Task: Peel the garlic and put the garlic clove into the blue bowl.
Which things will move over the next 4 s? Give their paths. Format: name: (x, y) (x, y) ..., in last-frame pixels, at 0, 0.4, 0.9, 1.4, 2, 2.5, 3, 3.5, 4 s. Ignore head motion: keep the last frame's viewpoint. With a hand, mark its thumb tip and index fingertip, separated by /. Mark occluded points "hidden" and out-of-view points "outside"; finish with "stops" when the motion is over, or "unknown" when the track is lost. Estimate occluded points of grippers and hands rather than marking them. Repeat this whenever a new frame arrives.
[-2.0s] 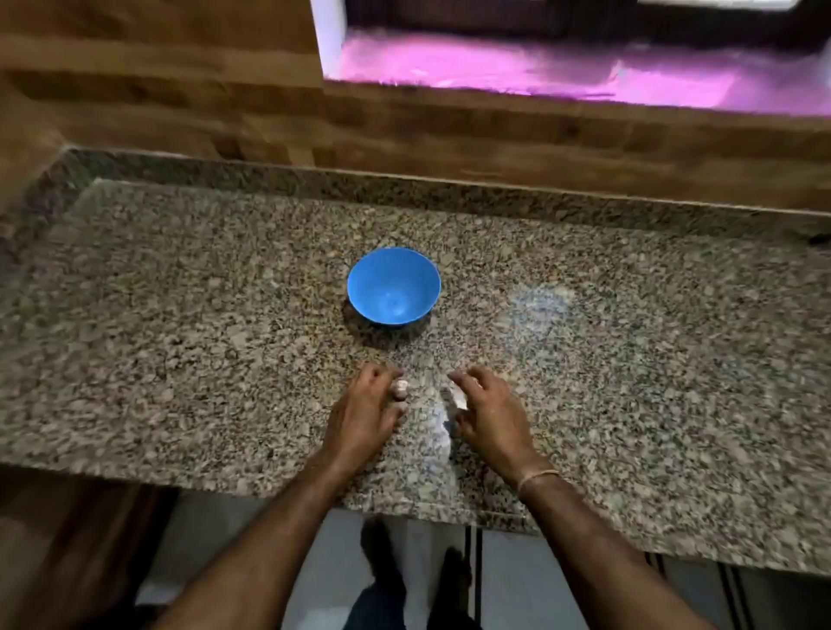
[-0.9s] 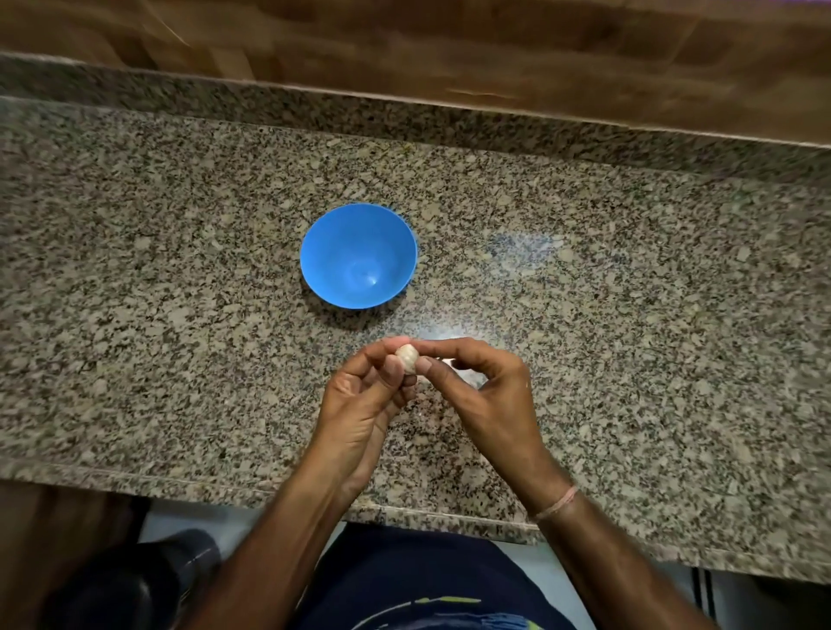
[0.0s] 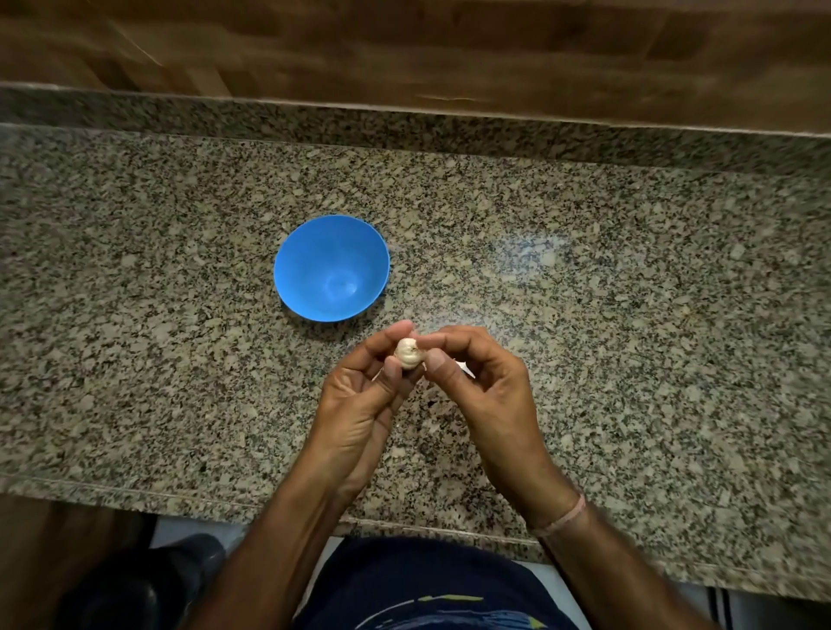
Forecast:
small white garlic bulb: (409, 353) (397, 357) (381, 366) (386, 377) (385, 393) (342, 385) (347, 378) stops
slender garlic clove: hidden hidden hidden hidden hidden (395, 395) (399, 416) (377, 421) (391, 423)
left hand: (402, 360)/(410, 326) (394, 363)/(404, 339) (370, 360)/(387, 337) (379, 382)/(387, 352) (385, 401)/(385, 374) (355, 385)/(350, 366) (366, 436)/(349, 415) (373, 414)/(378, 417) (387, 424)/(392, 430)
right hand: (435, 356)/(427, 345) (406, 372)/(416, 356) (401, 376)/(402, 356) (400, 389)/(401, 356) (393, 393)/(391, 375) (399, 398)/(399, 392) (404, 415)/(401, 414) (378, 431)/(379, 422) (393, 419)/(398, 436)

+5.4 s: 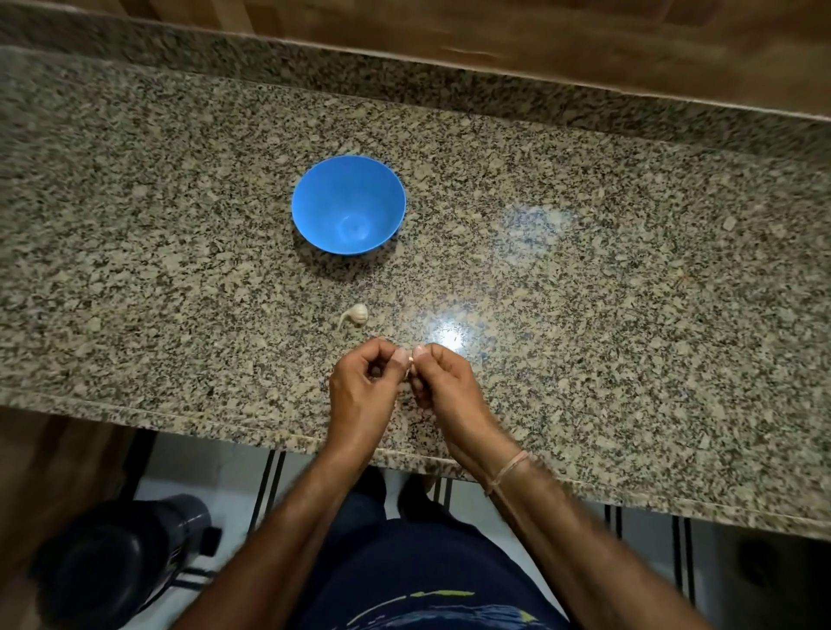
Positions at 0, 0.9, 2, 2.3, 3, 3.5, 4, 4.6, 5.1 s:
slender garlic clove: (410, 361) (413, 357) (407, 364) (406, 363) (392, 360) (392, 362) (398, 355) (412, 348) (413, 356)
left hand: (401, 352)/(405, 366) (403, 349)/(406, 372) (399, 357)/(405, 370) (394, 359)/(399, 366) (387, 352)/(391, 364) (384, 350)/(397, 367) (391, 340)/(397, 361) (405, 346)/(407, 346) (406, 354)/(407, 355)
right hand: (417, 350)/(411, 371) (419, 347)/(421, 375) (413, 350)/(415, 377) (410, 355)/(404, 377) (395, 360)/(398, 352) (399, 359)/(396, 356) (404, 360)/(404, 353) (417, 351)/(419, 345) (419, 354)/(419, 356)

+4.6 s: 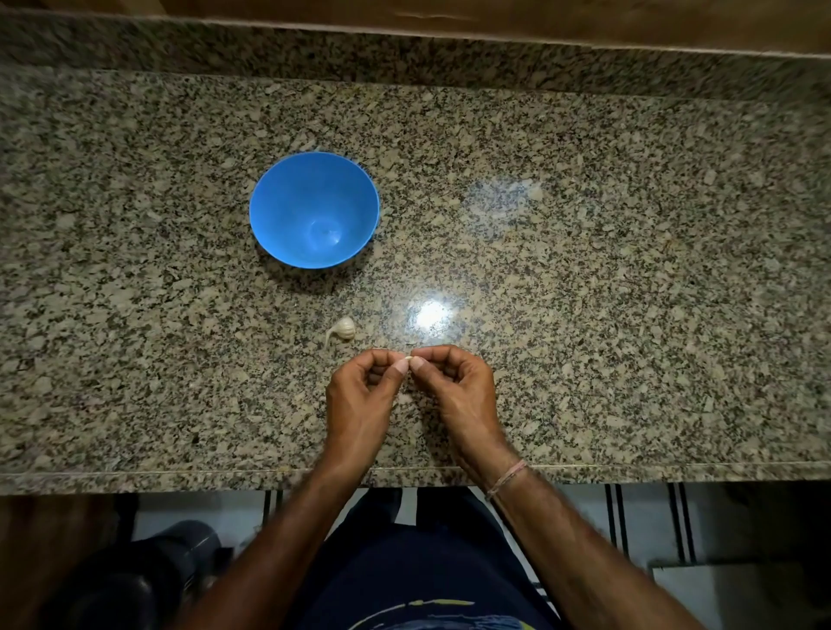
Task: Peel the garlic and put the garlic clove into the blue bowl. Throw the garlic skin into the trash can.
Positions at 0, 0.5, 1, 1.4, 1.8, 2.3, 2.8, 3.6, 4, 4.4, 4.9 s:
slender garlic clove: (409, 360) (411, 367) (413, 368) (409, 371) (416, 363) (408, 360) (401, 365) (331, 367) stops
papery garlic skin scraps: (410, 342) (410, 342) (410, 342) (410, 342) (410, 342) (410, 342) (410, 342) (410, 342) (409, 350) (408, 359) (114, 593)
left hand: (403, 360)/(404, 360) (404, 367)/(406, 368) (407, 363)/(407, 364) (399, 359)/(403, 379) (409, 364)/(410, 358) (398, 349)/(409, 374) (400, 365)/(397, 362) (423, 390)/(413, 381) (388, 389)/(394, 389) (372, 389)/(375, 387) (103, 626)/outside
right hand: (416, 364)/(417, 356) (418, 366)/(418, 367) (419, 367)/(420, 371) (420, 371)/(416, 367) (422, 359)/(417, 371) (416, 358)/(415, 373) (420, 347)/(414, 371) (451, 394)/(449, 365) (415, 352)/(410, 328) (416, 343)/(412, 352) (143, 570)/(138, 597)

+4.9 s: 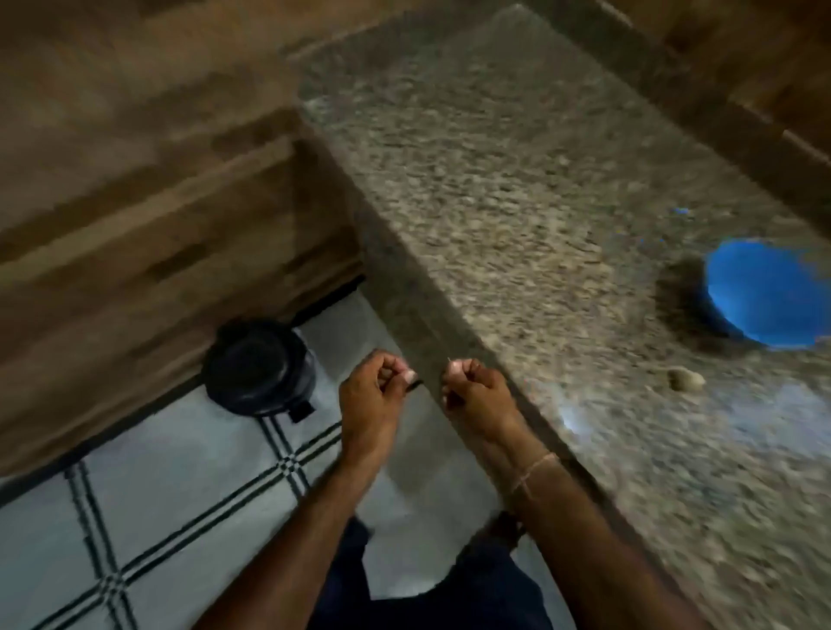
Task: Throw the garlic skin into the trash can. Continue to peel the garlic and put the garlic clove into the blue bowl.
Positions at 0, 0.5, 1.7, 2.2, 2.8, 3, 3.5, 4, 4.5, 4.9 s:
small white garlic bulb: (686, 379) (686, 379) (686, 379) (686, 379) (686, 379) (686, 379) (686, 379) (686, 379) (693, 382) (794, 389)
slender garlic clove: (653, 394) (653, 394) (653, 394) (653, 394) (653, 394) (653, 394) (640, 387) (743, 305) (729, 306) (729, 306)
papery garlic skin scraps: (449, 365) (231, 351) hidden hidden hidden hidden hidden hidden hidden hidden
left hand: (406, 373)/(405, 377) (181, 370)/(176, 371) (235, 362)/(246, 372) (268, 319)/(263, 308) (629, 411)/(622, 379) (666, 413)/(655, 392) (646, 388)/(655, 384) (769, 297)/(776, 290) (702, 392)/(715, 380) (794, 387)/(794, 380)
right hand: (446, 371)/(448, 382) (236, 359)/(220, 357) (252, 342)/(250, 355) (280, 322)/(290, 319) (664, 431)/(666, 410) (725, 449)/(735, 428) (722, 410)/(742, 395) (724, 411)/(747, 397) (739, 422)/(751, 403) (819, 414)/outside

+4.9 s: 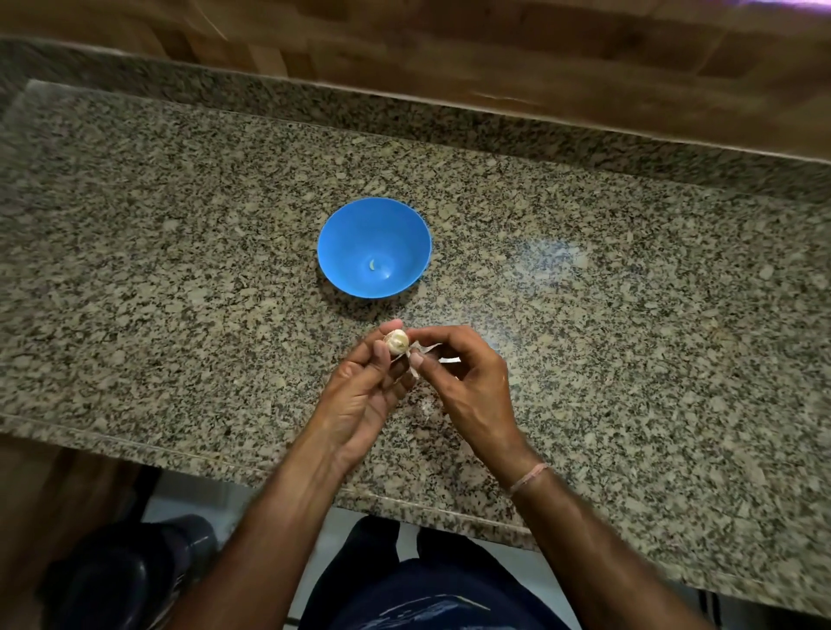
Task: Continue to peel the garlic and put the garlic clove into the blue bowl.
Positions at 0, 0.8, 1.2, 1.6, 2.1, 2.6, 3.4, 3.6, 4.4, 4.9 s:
small white garlic bulb: (396, 342) (424, 384) (429, 383) (397, 362) (356, 365) stops
small garlic clove: hidden hidden hidden (447, 408) (440, 419) (432, 419) (431, 409) (432, 409) (428, 410) (438, 404)
left hand: (388, 345)/(402, 326) (425, 388)/(428, 366) (428, 385)/(428, 362) (406, 363)/(402, 341) (414, 424)/(402, 407) (421, 408)/(422, 408) (427, 402)/(428, 417) (425, 405)/(429, 421) (423, 406)/(429, 423) (430, 396)/(431, 420)
right hand: (415, 354)/(417, 333) (432, 383)/(439, 382) (436, 379)/(441, 378) (448, 406)/(454, 402) (440, 417)/(445, 421) (434, 417)/(440, 423) (437, 408)/(440, 432) (437, 407)/(443, 430) (438, 405)/(440, 433) (446, 397)/(444, 427)

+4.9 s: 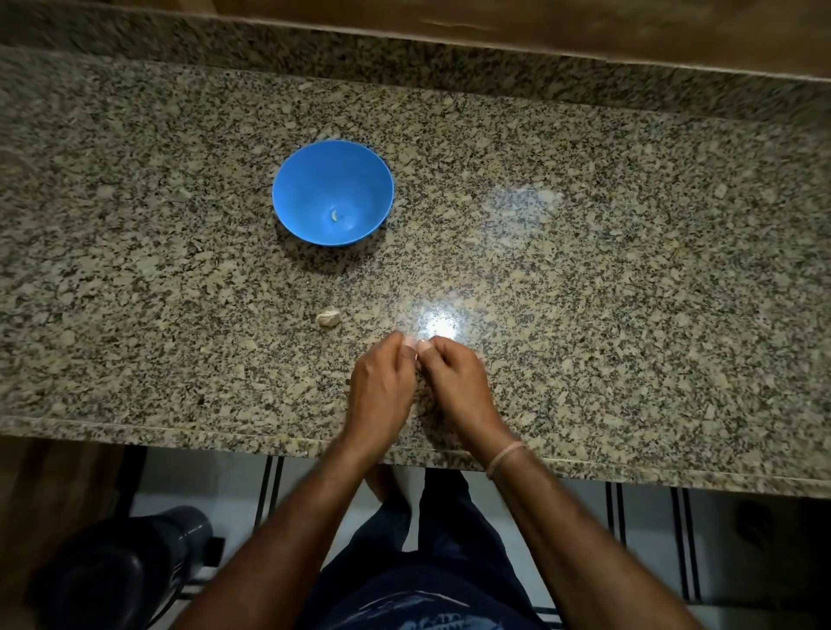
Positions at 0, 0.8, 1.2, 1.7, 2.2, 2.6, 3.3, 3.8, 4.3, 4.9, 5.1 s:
left hand: (408, 339)/(411, 362) (404, 348)/(411, 371) (402, 345)/(415, 367) (405, 345)/(415, 365) (406, 347)/(415, 369) (406, 341)/(410, 353) (409, 347)/(409, 362) (408, 338)/(412, 350) (399, 334)/(401, 353) (405, 339)/(413, 320) (396, 342)/(399, 337)
right hand: (424, 338)/(425, 367) (417, 345)/(425, 371) (417, 349)/(422, 378) (424, 340)/(427, 372) (423, 347)/(428, 370) (417, 346)/(415, 368) (422, 357)/(423, 372) (423, 350)/(425, 364) (429, 352)/(428, 354) (424, 338)/(423, 348) (422, 333)/(417, 350)

